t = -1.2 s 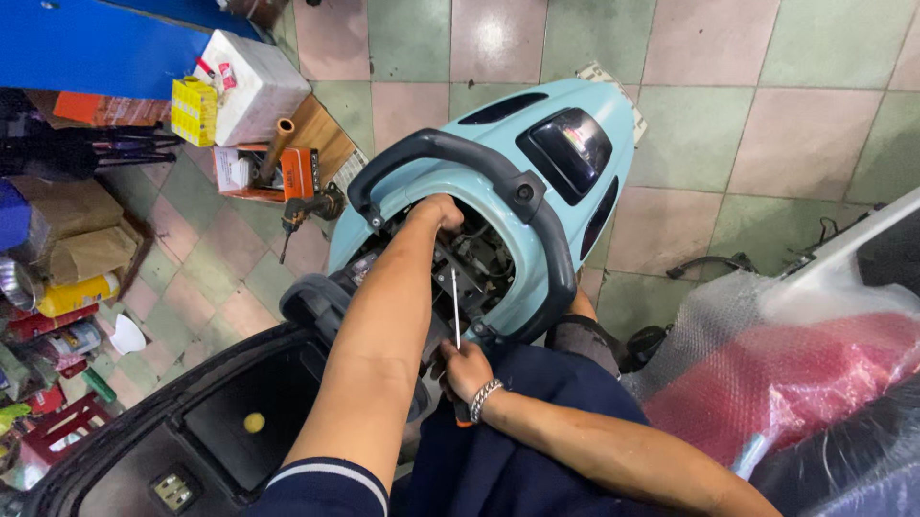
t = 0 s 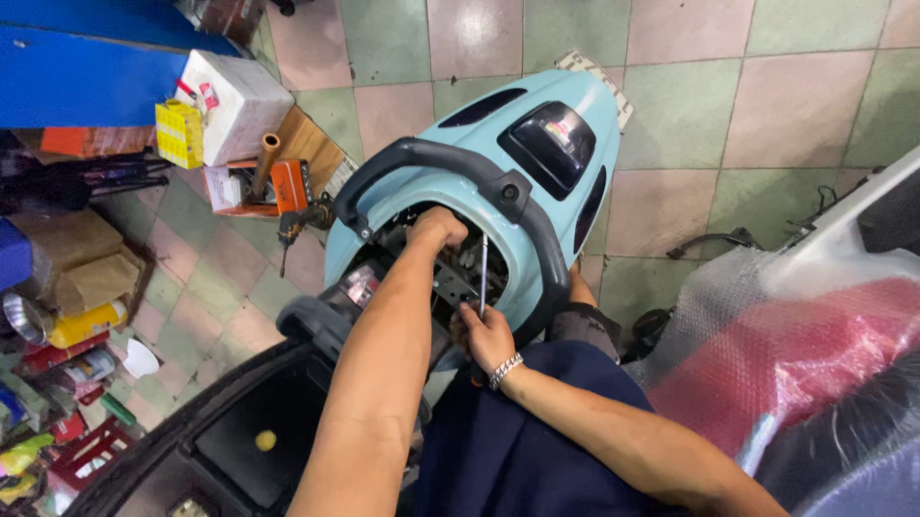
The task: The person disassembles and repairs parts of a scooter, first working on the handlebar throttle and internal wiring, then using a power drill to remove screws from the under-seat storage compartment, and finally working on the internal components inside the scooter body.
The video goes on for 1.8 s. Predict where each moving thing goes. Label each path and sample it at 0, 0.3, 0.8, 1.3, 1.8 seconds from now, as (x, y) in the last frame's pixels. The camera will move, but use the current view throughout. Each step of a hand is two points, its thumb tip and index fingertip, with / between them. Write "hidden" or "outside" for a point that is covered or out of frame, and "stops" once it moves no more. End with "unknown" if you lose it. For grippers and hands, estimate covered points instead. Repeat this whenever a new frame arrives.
screwdriver with orange and black handle: (482, 306) (455, 334) (444, 351) (429, 337) (343, 423)
black scooter seat: (218, 452) (218, 452) (218, 452) (221, 455) (307, 378)
black plastic storage compartment: (319, 330) (319, 330) (347, 367) (348, 376) (327, 422)
left hand: (446, 240)/(447, 231) (454, 245)/(449, 228) outside outside (374, 511)/outside
right hand: (467, 303)/(461, 318) (435, 346)/(419, 351) (414, 364)/(421, 329) (405, 357)/(421, 330) (332, 446)/(357, 405)

